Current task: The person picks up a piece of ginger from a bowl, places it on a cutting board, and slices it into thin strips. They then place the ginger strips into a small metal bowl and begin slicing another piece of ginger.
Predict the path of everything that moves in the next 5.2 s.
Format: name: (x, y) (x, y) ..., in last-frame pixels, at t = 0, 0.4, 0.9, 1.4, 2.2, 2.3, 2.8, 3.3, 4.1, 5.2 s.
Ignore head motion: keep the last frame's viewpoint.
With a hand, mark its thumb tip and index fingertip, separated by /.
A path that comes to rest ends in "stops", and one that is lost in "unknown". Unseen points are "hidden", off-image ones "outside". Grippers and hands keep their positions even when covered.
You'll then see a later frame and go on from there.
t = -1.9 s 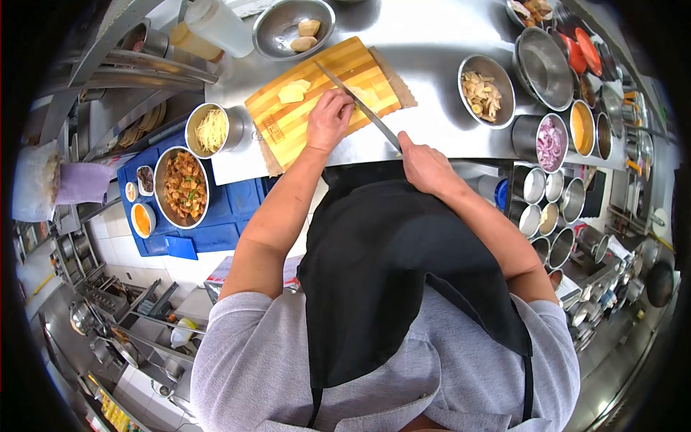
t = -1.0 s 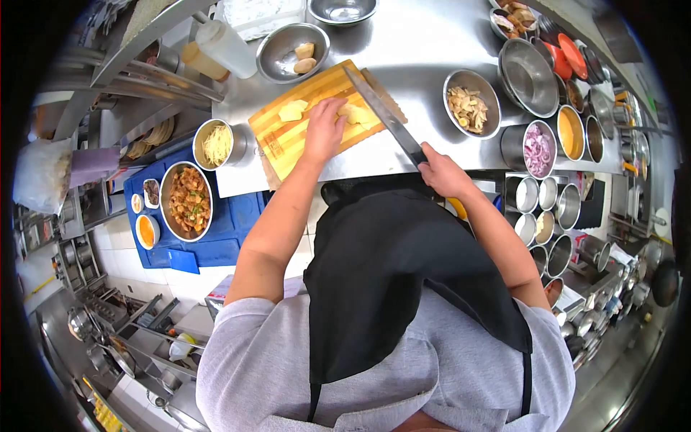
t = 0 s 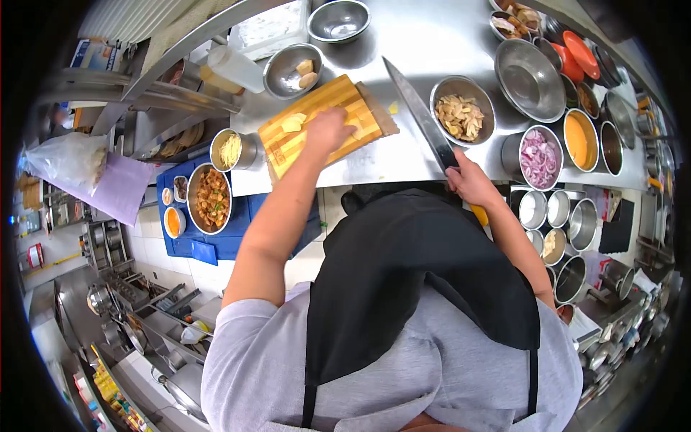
large chef's knife with yellow handle: (432, 132) (446, 140) (425, 153) (438, 136) (454, 140) (444, 136) (401, 163) (405, 145) (399, 150) (371, 138)
stack of thin ginger slices: (352, 129) (330, 135) (314, 131) (315, 133) (322, 129) (322, 130) (320, 133) (334, 131) (343, 130) (344, 128)
left hand: (350, 130)/(345, 116) (356, 140)/(347, 130) (313, 132)/(307, 123) (388, 113)/(382, 104) (318, 126)/(313, 121) (316, 130)/(310, 124) (314, 145)/(316, 122) (329, 143)/(333, 120) (337, 134)/(336, 125) (344, 133)/(345, 130)
right hand: (448, 171)/(451, 158) (453, 182)/(457, 164) (436, 191)/(441, 177) (445, 178)/(449, 171) (463, 185)/(467, 166) (454, 180)/(455, 162) (434, 188)/(433, 175) (433, 175)/(435, 164) (426, 182)/(428, 171) (404, 164)/(399, 153)

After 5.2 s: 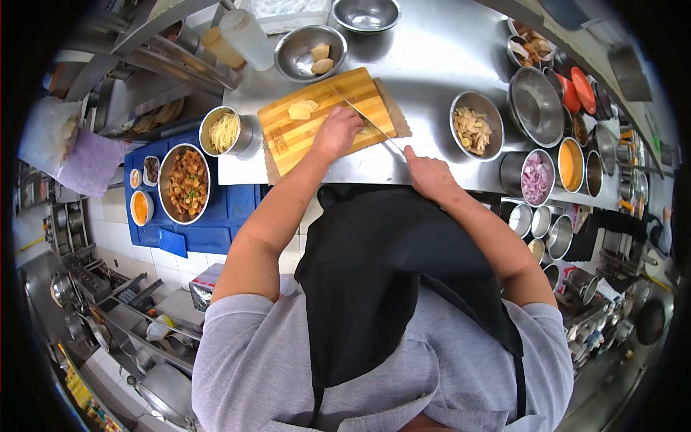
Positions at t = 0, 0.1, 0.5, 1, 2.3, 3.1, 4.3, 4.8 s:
large chef's knife with yellow handle: (388, 138) (388, 136) (388, 135) (385, 139) (384, 137) (379, 138) stops

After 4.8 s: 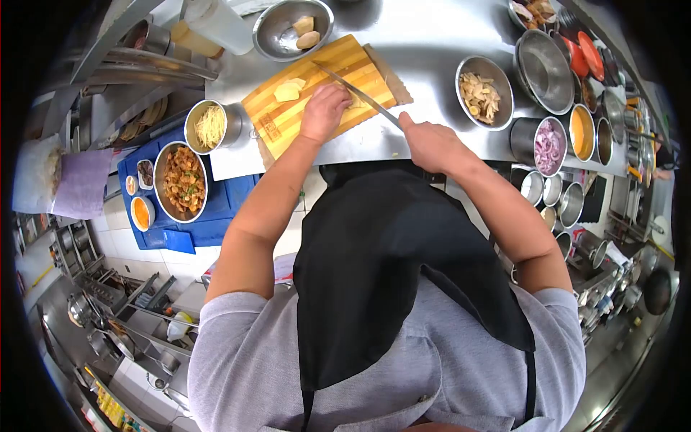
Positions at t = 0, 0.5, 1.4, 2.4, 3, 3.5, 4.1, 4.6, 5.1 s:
large chef's knife with yellow handle: (378, 108) (370, 108) (372, 107) (366, 101) (368, 103) (365, 103) (364, 100) (364, 97) (365, 103)
left hand: (349, 103)/(348, 99) (346, 100)/(346, 97) (309, 41)/(300, 41) (347, 103)/(347, 99) stops
right hand: (418, 143)/(410, 128) (407, 147)/(400, 132) (409, 142)/(401, 126) (405, 129)/(397, 117) (406, 137)/(396, 119) (405, 139)/(394, 118) (405, 132)/(396, 117) (406, 129)/(396, 112) (404, 136)/(393, 114)

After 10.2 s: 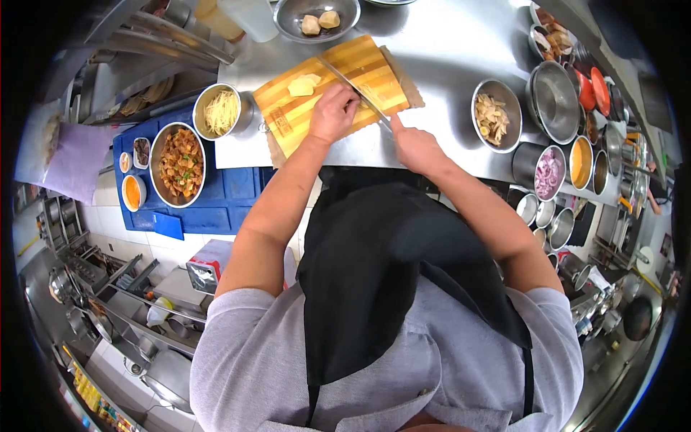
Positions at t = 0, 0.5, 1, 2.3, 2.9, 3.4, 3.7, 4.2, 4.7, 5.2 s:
right hand: (407, 144)/(400, 128) (406, 142)/(401, 125) (409, 146)/(403, 131) (410, 147)/(406, 135) (408, 149)/(405, 138) (403, 148)/(399, 135) (415, 150)/(408, 133) (413, 140)/(406, 126) (415, 140)/(409, 128) (421, 147)/(413, 132)

